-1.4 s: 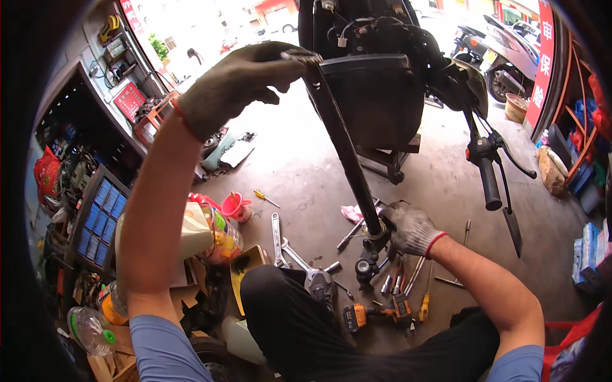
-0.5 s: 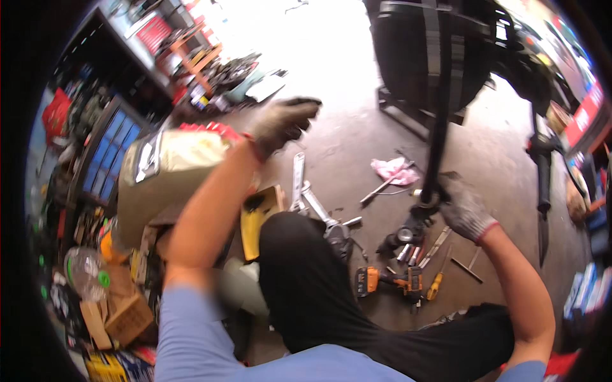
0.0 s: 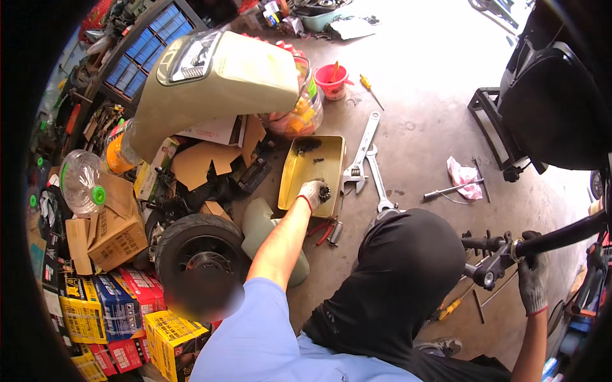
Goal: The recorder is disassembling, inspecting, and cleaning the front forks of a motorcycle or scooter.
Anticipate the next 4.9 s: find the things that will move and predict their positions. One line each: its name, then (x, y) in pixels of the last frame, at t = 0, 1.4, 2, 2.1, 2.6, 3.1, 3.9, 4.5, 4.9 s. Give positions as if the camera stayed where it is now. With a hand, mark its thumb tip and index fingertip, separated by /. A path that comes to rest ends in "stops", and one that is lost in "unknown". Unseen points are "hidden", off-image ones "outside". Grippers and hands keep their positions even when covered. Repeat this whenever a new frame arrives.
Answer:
black front fork assembly: (526, 248) (507, 227) (504, 211) (503, 210) (505, 212) (502, 211) (497, 198) (502, 206) (501, 204)
left hand: (326, 182)/(326, 179) (488, 184)/(488, 165) (502, 230)/(499, 213) (502, 230)/(499, 213) (503, 234)/(498, 213) (495, 233)/(492, 212) (494, 219)/(489, 201) (498, 230)/(494, 210) (496, 228)/(492, 208)
right hand: (522, 253)/(527, 238) (519, 245)/(520, 224) (516, 229)/(522, 211) (514, 228)/(521, 210) (517, 230)/(524, 212) (519, 228)/(524, 210) (515, 240)/(514, 232) (512, 238)/(511, 230) (516, 235)/(516, 226)

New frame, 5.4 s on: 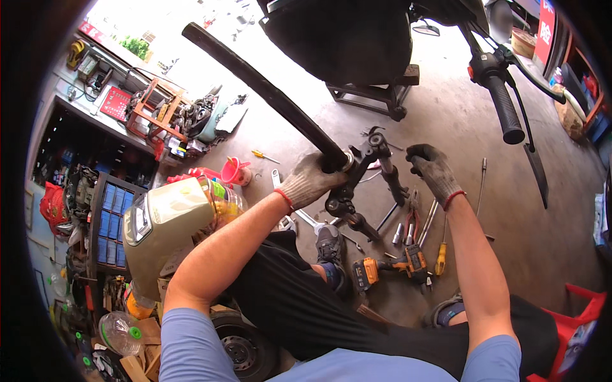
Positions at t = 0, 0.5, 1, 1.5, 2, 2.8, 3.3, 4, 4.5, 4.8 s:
black front fork assembly: (339, 159) (338, 158) (335, 156) (333, 156) (323, 151) (318, 149) (322, 151) (340, 160) (331, 160) (326, 164)
left hand: (347, 178)/(343, 169) (341, 177)/(336, 162) (337, 174)/(334, 159) (337, 174)/(334, 160) (329, 162)/(328, 159) (322, 160)/(321, 160) (325, 163)/(324, 159) (331, 186)/(333, 167) (356, 250)/(357, 242) (360, 256)/(358, 253)
right hand: (414, 157)/(410, 151) (414, 155)/(410, 149) (413, 156)/(409, 149) (410, 156)/(406, 151) (399, 157)/(396, 150) (412, 151)/(407, 144) (421, 155)/(417, 150) (373, 144)/(343, 153) (346, 147)/(331, 158) (342, 149)/(324, 162)

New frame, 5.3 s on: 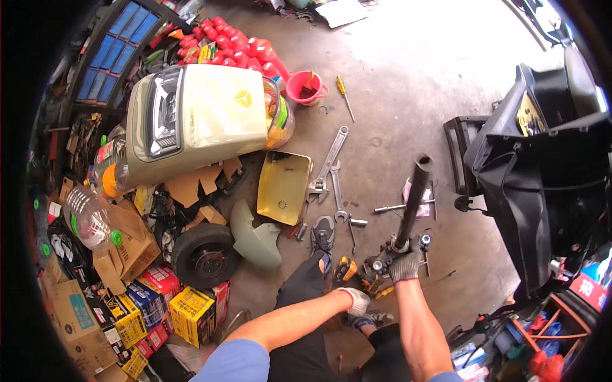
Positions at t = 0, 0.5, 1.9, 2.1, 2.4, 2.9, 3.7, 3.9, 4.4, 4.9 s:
black front fork assembly: (400, 244) (422, 231) outside outside (456, 0) (456, 9) (462, 26) (459, 21) (455, 20) (452, 18)
left hand: (359, 312)/(359, 309) (282, 266)/(285, 264) (278, 14)/(277, 21) outside outside outside (470, 10)/(467, 14) (466, 11)/(466, 15) (462, 9)/(461, 12) (457, 5)/(458, 7)
right hand: (416, 234)/(399, 234) (444, 214)/(416, 217) (497, 9)/outside outside (473, 16)/(465, 5) (448, 33)/(444, 27) (422, 35)/(421, 38) (423, 43)/(419, 45) (412, 38)/(407, 39) (481, 65)/(477, 68)

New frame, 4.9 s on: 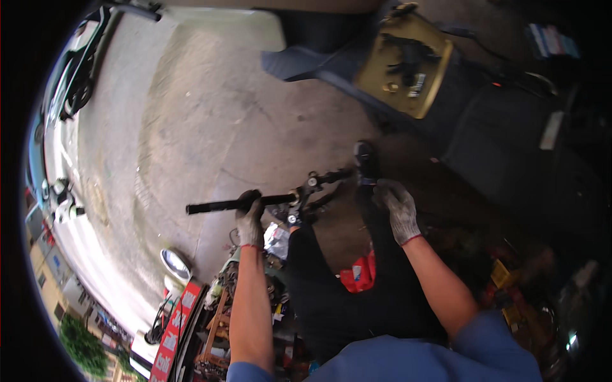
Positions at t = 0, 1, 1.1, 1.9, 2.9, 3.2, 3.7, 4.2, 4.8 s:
black front fork assembly: (290, 199) (298, 200) (296, 199) (296, 213) (310, 217) (319, 214) (322, 214) (347, 200) (302, 211)
left hand: (259, 199)/(254, 191) (258, 199)/(251, 190) (258, 198)/(251, 189) (260, 225)/(260, 227) (274, 228)/(268, 225) (289, 220)/(281, 217) (297, 215)/(292, 214) (311, 211)/(304, 209) (306, 208)/(299, 205)
right hand: (386, 194)/(381, 187) (367, 311)/(368, 311) (371, 308)/(371, 307) (399, 291)/(398, 290) (421, 272)/(417, 272) (439, 272)/(440, 267) (465, 263)/(463, 257) (469, 261)/(469, 255) (443, 269)/(441, 261)

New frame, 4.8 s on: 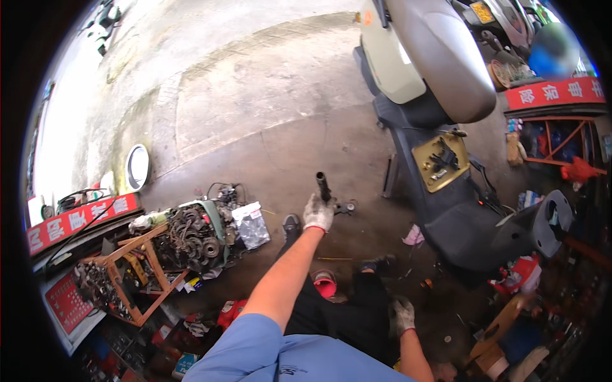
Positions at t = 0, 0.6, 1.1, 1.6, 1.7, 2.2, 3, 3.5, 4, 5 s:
black front fork assembly: (327, 199) (323, 209) (328, 203) (323, 197) (315, 197) (324, 194) (324, 195) (318, 195) (322, 196) (317, 194)
brass ring nut: (427, 166) (427, 166) (421, 166) (341, 174) (318, 180) (316, 187) (318, 185) (320, 182) stops
left hand: (334, 198)/(326, 194) (318, 205)/(311, 200) (328, 198)/(320, 193) (330, 199)/(321, 193) (329, 199)/(321, 192) (332, 199)/(322, 192) (330, 201)/(322, 194) (326, 199)/(318, 192) stops
right hand: (395, 301)/(394, 297) (422, 180)/(425, 176) (425, 169)/(429, 158) (337, 173)/(335, 161) (324, 176)/(318, 164) (323, 185)/(319, 174) (325, 190)/(322, 172) (320, 192)/(319, 172) (334, 190)/(328, 172) (332, 193)/(327, 170)

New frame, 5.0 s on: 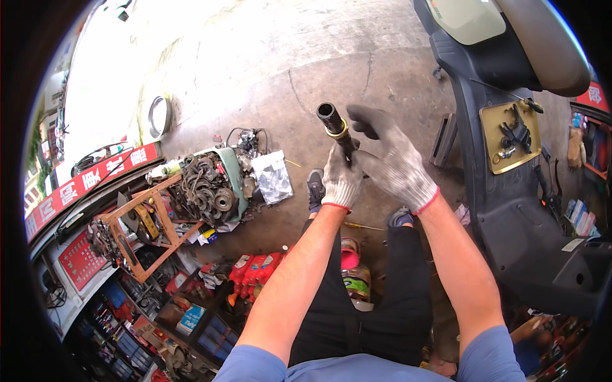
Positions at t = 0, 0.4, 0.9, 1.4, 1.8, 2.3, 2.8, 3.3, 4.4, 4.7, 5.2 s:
black front fork assembly: (348, 149) (344, 150) (343, 148) (343, 150) (345, 148) (343, 153) (340, 155) (339, 148) (349, 154) (354, 142) (365, 128)
brass ring nut: (337, 129) (335, 132) (331, 132) (330, 131) (333, 129) (333, 134) (333, 130) (334, 130) (340, 136) (341, 128) (346, 103)
left hand: (359, 157)/(353, 143) (359, 154)/(353, 145) (357, 154)/(354, 149) (344, 153)/(348, 144) (350, 154)/(349, 144) (348, 156)/(345, 151) (347, 158)/(343, 150) (363, 157)/(351, 144) (369, 164)/(358, 152) (367, 158)/(358, 148) (370, 140)/(359, 131)
right hand: (364, 152)/(360, 114) (363, 154)/(358, 118) (349, 151)/(342, 117) (347, 158)/(340, 123) (348, 154)/(341, 117) (346, 154)/(347, 122) (338, 142)/(334, 112) (336, 139)/(330, 104) (341, 146)/(336, 108) (338, 136)/(331, 96) (346, 117)/(338, 81)

